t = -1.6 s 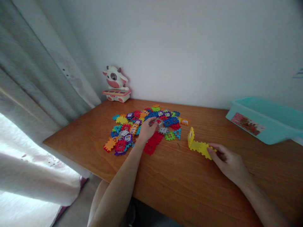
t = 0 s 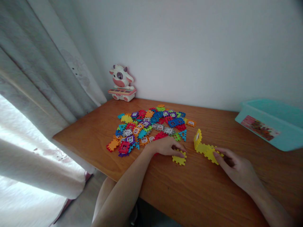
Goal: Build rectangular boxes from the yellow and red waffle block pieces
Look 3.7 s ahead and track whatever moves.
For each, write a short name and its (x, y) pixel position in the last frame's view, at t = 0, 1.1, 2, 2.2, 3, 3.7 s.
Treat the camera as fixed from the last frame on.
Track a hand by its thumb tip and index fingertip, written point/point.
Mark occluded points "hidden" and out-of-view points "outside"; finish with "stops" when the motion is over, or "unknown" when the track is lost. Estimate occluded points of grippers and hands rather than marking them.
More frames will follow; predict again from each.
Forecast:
yellow square waffle piece: (214, 154) (200, 165) stops
yellow square waffle piece: (126, 118) (126, 117) (129, 117) (129, 116) (180, 139) (184, 156)
left hand: (184, 157)/(187, 155) (129, 119)/(121, 116) (133, 120)/(127, 121) (132, 119)/(126, 118) (183, 136)/(180, 137) (192, 158)/(188, 152)
right hand: (215, 154)/(214, 151) (203, 165)/(198, 158) (203, 160)/(201, 156) (204, 160)/(201, 156) (211, 154)/(208, 153) (189, 122)/(191, 118)

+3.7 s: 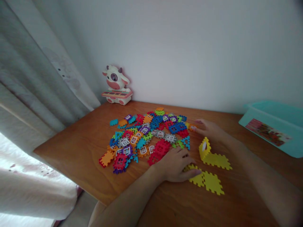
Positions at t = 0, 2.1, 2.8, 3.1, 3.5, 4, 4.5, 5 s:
yellow square waffle piece: (191, 171) (183, 169) stops
pile of colorful waffle pieces: (147, 136) (147, 136) (149, 133) (147, 133) (142, 133) (142, 133) (141, 132) (144, 135)
left hand: (201, 174)/(195, 164) (184, 151)/(181, 145) (136, 140)/(126, 130) (132, 162)/(122, 141) (108, 140)/(112, 140) (121, 152)/(118, 139) (125, 148)/(125, 136) (114, 134)/(113, 131)

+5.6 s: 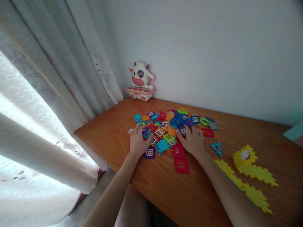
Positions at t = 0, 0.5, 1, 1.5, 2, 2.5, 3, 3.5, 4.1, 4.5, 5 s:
yellow square waffle piece: hidden hidden hidden hidden hidden (164, 112) (166, 112) (169, 114) (173, 117) (179, 138) (181, 148)
left hand: (151, 134)/(146, 128) (157, 136)/(154, 130) (170, 125)/(170, 122) (165, 128)/(162, 122) (172, 116)/(170, 112) (167, 116)/(164, 111) (168, 114)/(166, 111) (193, 120)/(190, 119) (173, 104)/(172, 109) (182, 139)/(180, 136) (175, 151)/(179, 149)
right hand: (179, 132)/(186, 126) (184, 135)/(189, 128) (177, 160)/(175, 147) (179, 157)/(179, 146) (179, 158)/(178, 146) (180, 158)/(177, 146) (178, 158)/(176, 146) (178, 158)/(176, 146) (178, 158)/(176, 146) (178, 158)/(178, 146) (181, 157)/(181, 147)

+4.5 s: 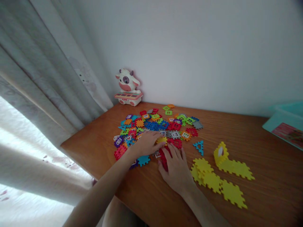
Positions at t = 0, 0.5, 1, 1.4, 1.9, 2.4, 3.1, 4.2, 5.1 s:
yellow square waffle piece: (162, 140) (161, 151) (159, 180) (178, 167) (196, 142) (227, 180) (251, 162) (243, 166) (247, 170)
left hand: (164, 141)/(163, 138) (156, 154)/(160, 152) (154, 183)/(158, 183) (176, 168)/(174, 175) (195, 140)/(191, 146) (220, 180)/(218, 176) (216, 168)/(213, 155) (215, 161)/(210, 166) (216, 154)/(213, 155)
right hand: (161, 160)/(161, 148) (163, 159)/(165, 149) (163, 153)/(163, 145) (198, 171)/(188, 168) (264, 170)/(265, 168) (230, 191)/(230, 179) (255, 165)/(255, 167) (246, 166)/(242, 163) (240, 165)/(243, 167)

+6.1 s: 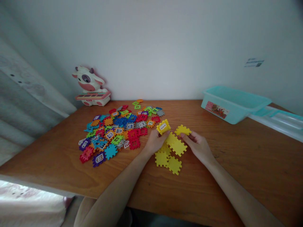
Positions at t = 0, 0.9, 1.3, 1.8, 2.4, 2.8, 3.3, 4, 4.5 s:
yellow waffle block assembly with window: (170, 138) (173, 140) (173, 141) (173, 142) (172, 143) (172, 143) (172, 144) (171, 140) (171, 138)
yellow square waffle piece: (183, 131) (179, 132) (178, 133) (179, 133) (176, 135) (176, 135) (176, 136) (174, 133) (172, 134)
left hand: (170, 131)/(170, 132) (172, 132)/(169, 139) (172, 133)/(171, 139) (172, 135)/(172, 139) (171, 134)/(170, 140) (171, 135)/(170, 141) (172, 135)/(170, 141) (172, 132)/(173, 135) (173, 138)/(174, 128)
right hand: (181, 134)/(179, 133) (179, 136)/(180, 144) (179, 137)/(179, 144) (179, 137)/(180, 143) (178, 139)/(180, 147) (178, 139)/(182, 149) (177, 140)/(181, 149) (175, 139)/(174, 135) (180, 139)/(177, 134)

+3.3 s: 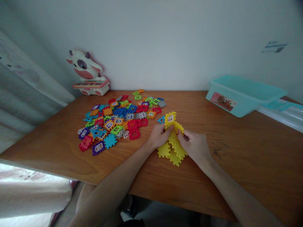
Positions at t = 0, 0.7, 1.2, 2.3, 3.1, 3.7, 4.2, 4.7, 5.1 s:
yellow waffle block assembly with window: (173, 136) (172, 131) (172, 130) (174, 133) (176, 136) (173, 129) (170, 127) (172, 128) (171, 130)
yellow square waffle piece: (178, 127) (176, 124) (174, 126) (181, 132) (185, 135) (177, 125) (171, 118) stops
left hand: (173, 126)/(171, 133) (174, 123)/(174, 126) (176, 129)/(176, 119) (174, 138)/(180, 119) (178, 142)/(182, 121) (174, 126)/(173, 131) (170, 123)/(170, 121) (171, 123)/(172, 126) (168, 120)/(168, 123)
right hand: (179, 131)/(182, 141) (177, 131)/(175, 126) (182, 131)/(179, 125) (190, 133)/(179, 124) (193, 134)/(181, 126) (182, 130)/(180, 122) (180, 128)/(179, 127) (180, 129)/(176, 129) (177, 130)/(178, 137)

